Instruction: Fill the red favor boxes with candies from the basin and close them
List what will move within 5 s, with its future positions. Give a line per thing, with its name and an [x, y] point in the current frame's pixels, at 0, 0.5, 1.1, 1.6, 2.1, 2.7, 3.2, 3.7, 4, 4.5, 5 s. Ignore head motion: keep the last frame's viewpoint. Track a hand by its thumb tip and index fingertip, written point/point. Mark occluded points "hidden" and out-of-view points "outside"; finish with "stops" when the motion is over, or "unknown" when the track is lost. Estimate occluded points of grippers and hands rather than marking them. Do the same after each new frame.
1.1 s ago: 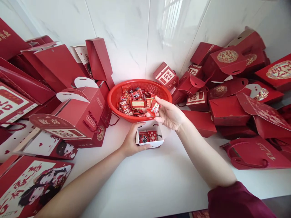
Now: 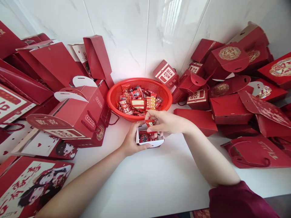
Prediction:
small red favor box with white lining: [150, 137] [150, 137] [150, 137] [150, 138] [150, 138] [150, 138] [151, 139] [151, 145] [150, 145] [149, 150] [149, 148]
left hand: [150, 147]/[144, 123] [150, 147]/[144, 124] [150, 147]/[145, 124] [150, 147]/[145, 124] [151, 148]/[145, 123] [151, 148]/[145, 123] [129, 129]/[139, 120] [137, 134]/[145, 127] [142, 136]/[141, 122] [142, 143]/[144, 131] [150, 157]/[154, 136]
right hand: [148, 129]/[145, 125] [153, 129]/[151, 132] [152, 134]/[149, 132] [154, 128]/[152, 133] [155, 133]/[150, 132] [150, 130]/[148, 134] [176, 111]/[170, 107] [170, 165]/[157, 131] [161, 140]/[153, 130] [160, 145]/[154, 127] [157, 148]/[154, 130]

